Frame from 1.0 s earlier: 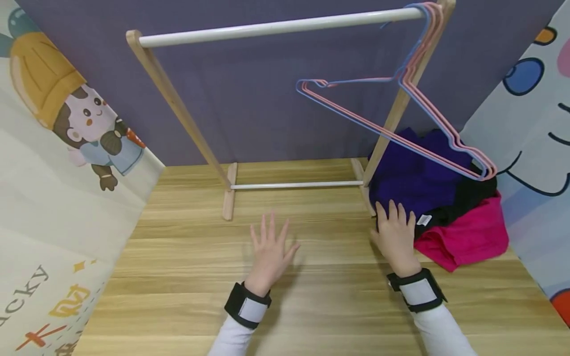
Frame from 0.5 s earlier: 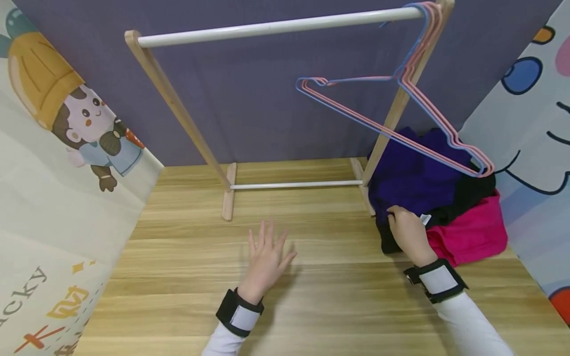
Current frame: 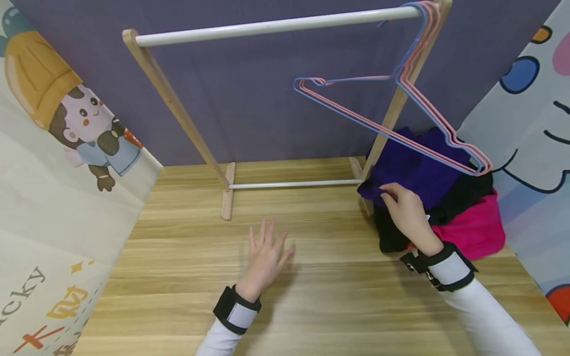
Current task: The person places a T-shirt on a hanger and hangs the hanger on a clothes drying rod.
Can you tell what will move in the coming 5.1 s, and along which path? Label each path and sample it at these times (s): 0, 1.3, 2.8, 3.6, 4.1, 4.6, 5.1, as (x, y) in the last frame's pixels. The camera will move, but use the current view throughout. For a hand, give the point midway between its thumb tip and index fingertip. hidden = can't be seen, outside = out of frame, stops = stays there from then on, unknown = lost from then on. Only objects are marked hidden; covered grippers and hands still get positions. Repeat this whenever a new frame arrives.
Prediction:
purple T-shirt: (411, 176) (393, 189) (339, 200) (308, 202) (336, 185) (333, 202) (314, 248)
left hand: (293, 242) (333, 209) (268, 187) (223, 173) (235, 169) (224, 156) (256, 174)
right hand: (385, 192) (341, 204) (364, 232) (349, 249) (439, 157) (404, 180) (343, 257)

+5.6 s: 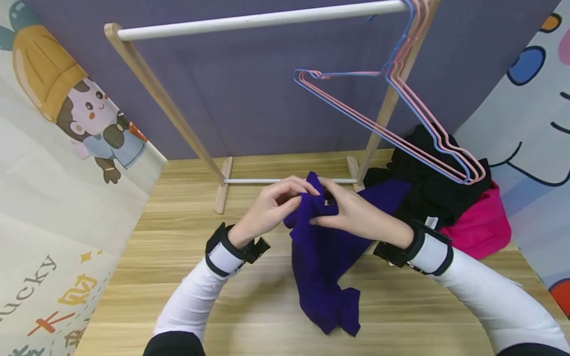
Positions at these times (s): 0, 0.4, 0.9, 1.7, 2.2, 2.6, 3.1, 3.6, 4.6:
purple T-shirt: (328, 249) (326, 246) (341, 228) (339, 212) (342, 208) (327, 215) (320, 227) (328, 238) (325, 242)
left hand: (310, 199) (308, 192) (318, 228) (334, 225) (295, 219) (265, 201) (260, 201) (277, 212) (278, 218)
right hand: (314, 199) (326, 199) (343, 157) (340, 142) (371, 154) (388, 189) (389, 225) (430, 131) (422, 102)

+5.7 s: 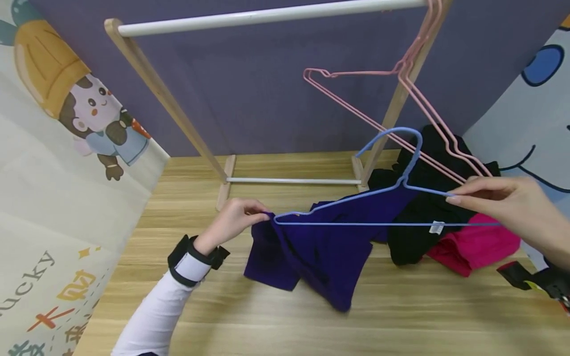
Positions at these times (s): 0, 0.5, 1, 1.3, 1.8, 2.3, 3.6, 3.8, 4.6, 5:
purple T-shirt: (328, 245) (328, 248) (328, 248) (328, 247) (328, 247) (327, 245) (310, 247) (306, 248) (306, 246) (302, 244)
blue hanger: (403, 201) (404, 207) (408, 204) (408, 206) (402, 206) (378, 208) (307, 213) (304, 212) (302, 206) (292, 200)
left hand: (271, 218) (274, 228) (277, 228) (276, 228) (277, 226) (277, 224) (301, 206) (300, 203) (300, 200) (292, 195)
right hand: (457, 199) (465, 202) (468, 203) (469, 206) (461, 206) (431, 209) (351, 216) (346, 214) (347, 205) (335, 233)

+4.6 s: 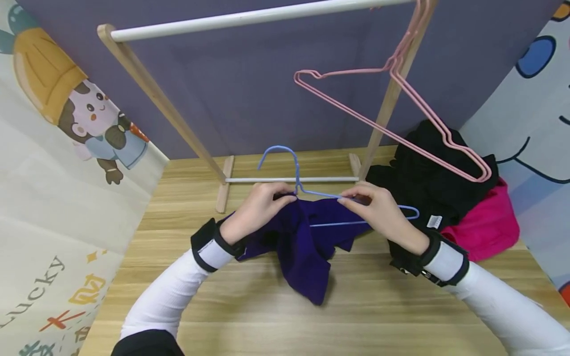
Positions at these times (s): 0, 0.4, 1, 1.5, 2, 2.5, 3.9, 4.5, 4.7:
purple T-shirt: (305, 240) (301, 238) (299, 238) (302, 240) (289, 247) (288, 248) (289, 251) (296, 250) (294, 249)
blue hanger: (300, 202) (290, 196) (288, 201) (279, 209) (265, 226) (266, 227) (283, 233) (291, 234) (288, 230)
left hand: (298, 196) (290, 191) (288, 196) (278, 208) (261, 229) (261, 233) (286, 239) (290, 240) (286, 234)
right hand: (344, 199) (333, 227) (315, 262) (326, 278) (359, 265) (388, 258) (339, 236) (337, 242) (341, 240)

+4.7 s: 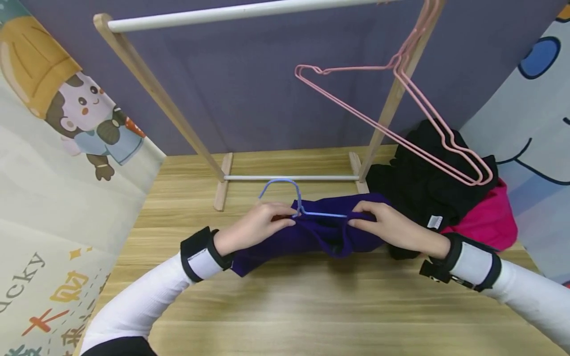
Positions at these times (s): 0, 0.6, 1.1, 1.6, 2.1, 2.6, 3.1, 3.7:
purple T-shirt: (308, 234) (308, 232) (319, 234) (290, 228) (271, 219) (237, 194) (224, 187) (224, 186)
blue hanger: (301, 217) (317, 206) (305, 207) (271, 186) (237, 159) (192, 76) (171, 75) (178, 90)
left hand: (300, 220) (277, 217) (260, 193) (235, 162) (216, 148) (210, 174) (203, 200) (202, 210)
right hand: (354, 224) (369, 217) (366, 250) (334, 253) (291, 234) (237, 181) (195, 156) (191, 160)

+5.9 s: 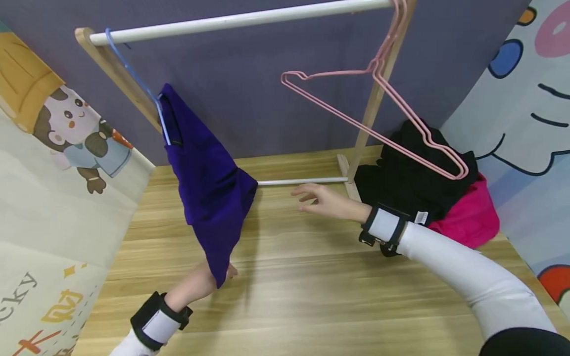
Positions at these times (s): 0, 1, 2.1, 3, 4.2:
black T-shirt: (414, 181) (414, 181) (414, 181) (412, 184) (392, 182)
right hand: (297, 202) (415, 206) (448, 195) (435, 201) (412, 201)

